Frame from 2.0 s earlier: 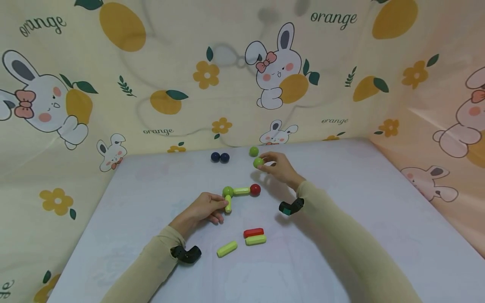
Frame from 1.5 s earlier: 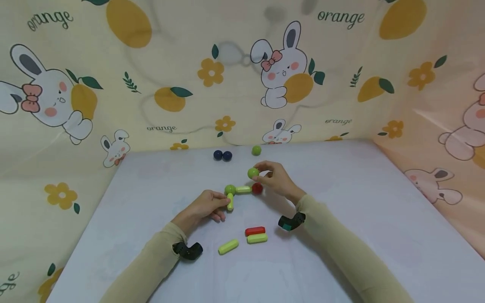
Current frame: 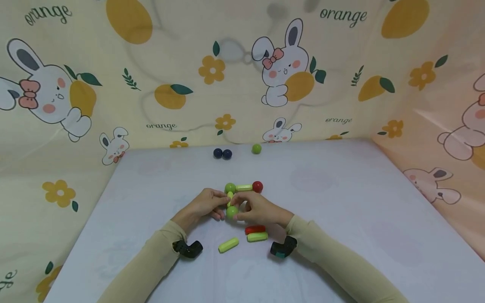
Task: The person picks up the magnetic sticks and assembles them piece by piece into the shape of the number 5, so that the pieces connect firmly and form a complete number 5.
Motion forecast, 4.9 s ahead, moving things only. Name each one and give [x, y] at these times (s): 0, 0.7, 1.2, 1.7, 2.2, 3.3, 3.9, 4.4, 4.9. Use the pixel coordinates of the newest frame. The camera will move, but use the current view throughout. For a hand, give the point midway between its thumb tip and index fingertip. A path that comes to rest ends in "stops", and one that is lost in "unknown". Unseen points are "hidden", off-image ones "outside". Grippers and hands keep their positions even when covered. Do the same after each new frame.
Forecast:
right hand: [236, 212] [235, 210] [236, 206] [237, 204] [241, 201] [254, 182] [257, 179] [257, 180] [253, 188]

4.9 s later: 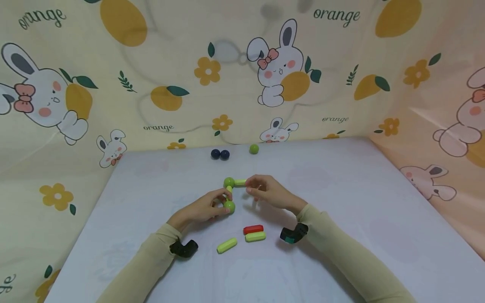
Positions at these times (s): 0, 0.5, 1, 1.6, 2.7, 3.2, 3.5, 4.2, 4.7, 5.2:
red magnetic stick: [253, 229] [253, 229] [253, 229] [252, 230] [251, 224] [251, 214] [249, 209] [246, 203] stops
right hand: [250, 188] [251, 201] [251, 220] [258, 226] [257, 222] [258, 213] [257, 208] [253, 202] stops

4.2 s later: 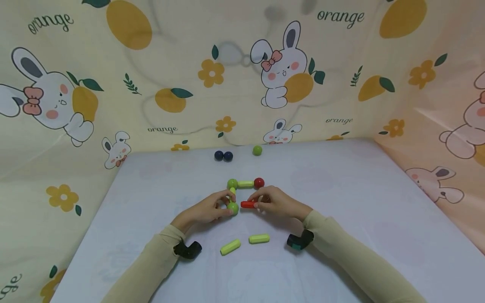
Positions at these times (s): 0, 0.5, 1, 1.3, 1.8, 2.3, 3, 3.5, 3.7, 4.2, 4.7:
right hand: [257, 204] [254, 204] [254, 205] [254, 205] [254, 206] [254, 205] [254, 206] [253, 205] [253, 204] [254, 201] [257, 188]

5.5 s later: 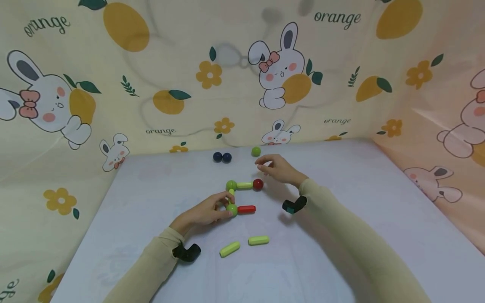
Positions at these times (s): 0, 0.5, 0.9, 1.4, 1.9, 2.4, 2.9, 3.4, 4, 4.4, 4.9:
green magnetic ball: [255, 151] [255, 151] [255, 151] [256, 152] [256, 156] [260, 156] [262, 159] [262, 164] [264, 170] [264, 176] [266, 183]
right hand: [262, 166] [262, 152] [262, 146] [260, 149] [261, 155] [264, 155] [265, 159] [266, 165] [269, 171] [270, 177] [270, 183]

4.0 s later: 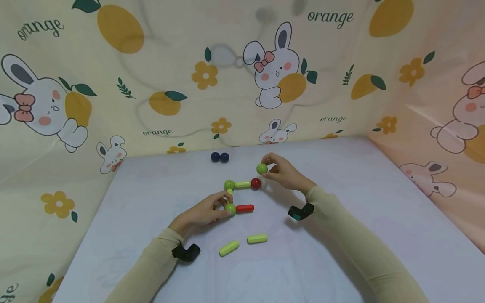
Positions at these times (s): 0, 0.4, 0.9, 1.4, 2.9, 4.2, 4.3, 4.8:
green magnetic ball: [261, 169] [261, 175] [263, 182] [263, 195] [259, 206] stops
right hand: [266, 170] [267, 176] [268, 182] [268, 196] [265, 207] [265, 207] [266, 207] [263, 211]

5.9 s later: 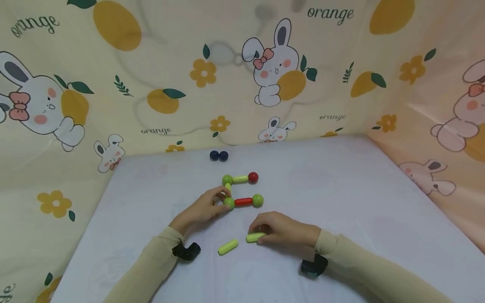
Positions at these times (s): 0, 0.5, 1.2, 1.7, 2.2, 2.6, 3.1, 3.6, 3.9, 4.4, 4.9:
light green magnetic stick: [256, 237] [259, 231] [260, 220] [260, 214] [260, 209] stops
right hand: [257, 239] [262, 232] [265, 219] [265, 212] [264, 208] [264, 207] [264, 206] [264, 206] [264, 206] [265, 206] [265, 199]

